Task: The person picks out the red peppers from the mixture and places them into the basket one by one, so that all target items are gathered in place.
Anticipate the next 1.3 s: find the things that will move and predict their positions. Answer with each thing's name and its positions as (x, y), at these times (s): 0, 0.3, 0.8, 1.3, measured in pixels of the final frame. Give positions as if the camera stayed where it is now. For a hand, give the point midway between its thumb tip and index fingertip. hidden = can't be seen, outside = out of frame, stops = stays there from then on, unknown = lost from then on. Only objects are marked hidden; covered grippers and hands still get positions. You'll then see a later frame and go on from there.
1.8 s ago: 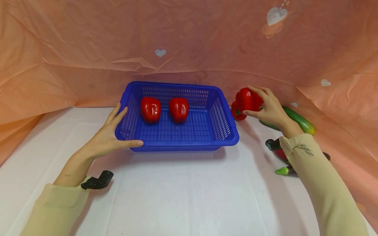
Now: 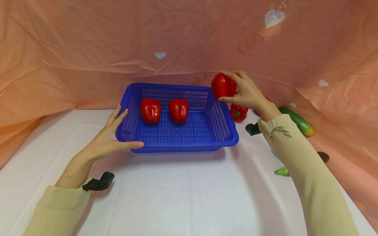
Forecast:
red bell pepper: (224, 87) (218, 87) (213, 89) (206, 93)
right hand: (220, 85) (214, 86) (207, 88) (200, 91)

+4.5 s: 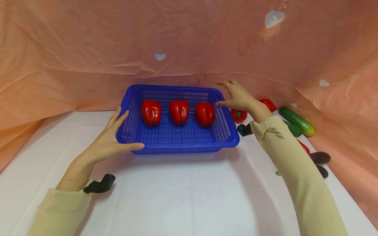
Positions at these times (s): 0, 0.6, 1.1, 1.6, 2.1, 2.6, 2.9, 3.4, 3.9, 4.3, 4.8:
right hand: (214, 93) (227, 98) (233, 105) (233, 110) (233, 114) (237, 114) (238, 114) (241, 115) (240, 117) (239, 119) (241, 115)

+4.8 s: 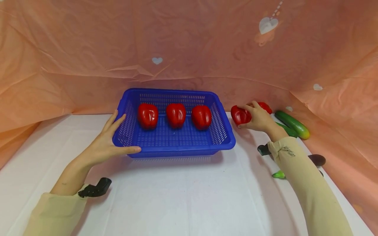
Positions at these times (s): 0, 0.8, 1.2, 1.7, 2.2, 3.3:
red bell pepper: (241, 115) (240, 108) (238, 101) (230, 97) (218, 95) (200, 94)
right hand: (237, 117) (236, 110) (234, 103) (226, 99) (215, 97) (197, 96)

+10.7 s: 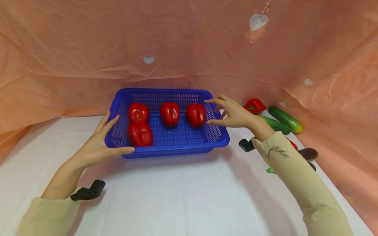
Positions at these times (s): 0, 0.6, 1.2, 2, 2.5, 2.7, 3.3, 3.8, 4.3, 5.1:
red bell pepper: (293, 145) (293, 145) (293, 145) (293, 145) (293, 145) (293, 145) (293, 145) (293, 145) (278, 149) (274, 149)
right hand: (205, 113) (218, 114) (230, 118) (241, 128) (250, 135) (254, 137) (264, 143) (270, 147) (274, 149) (268, 148)

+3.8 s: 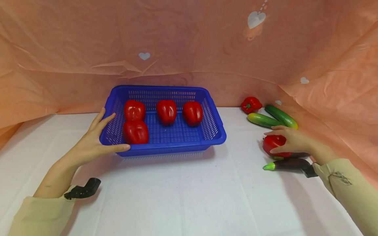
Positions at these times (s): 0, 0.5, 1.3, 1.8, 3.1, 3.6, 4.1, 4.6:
red bell pepper: (276, 146) (275, 145) (270, 144) (266, 138) (253, 129) (243, 127) (238, 127) (237, 122)
right hand: (267, 145) (270, 147) (264, 146) (261, 142) (250, 133) (241, 130) (236, 130) (234, 125)

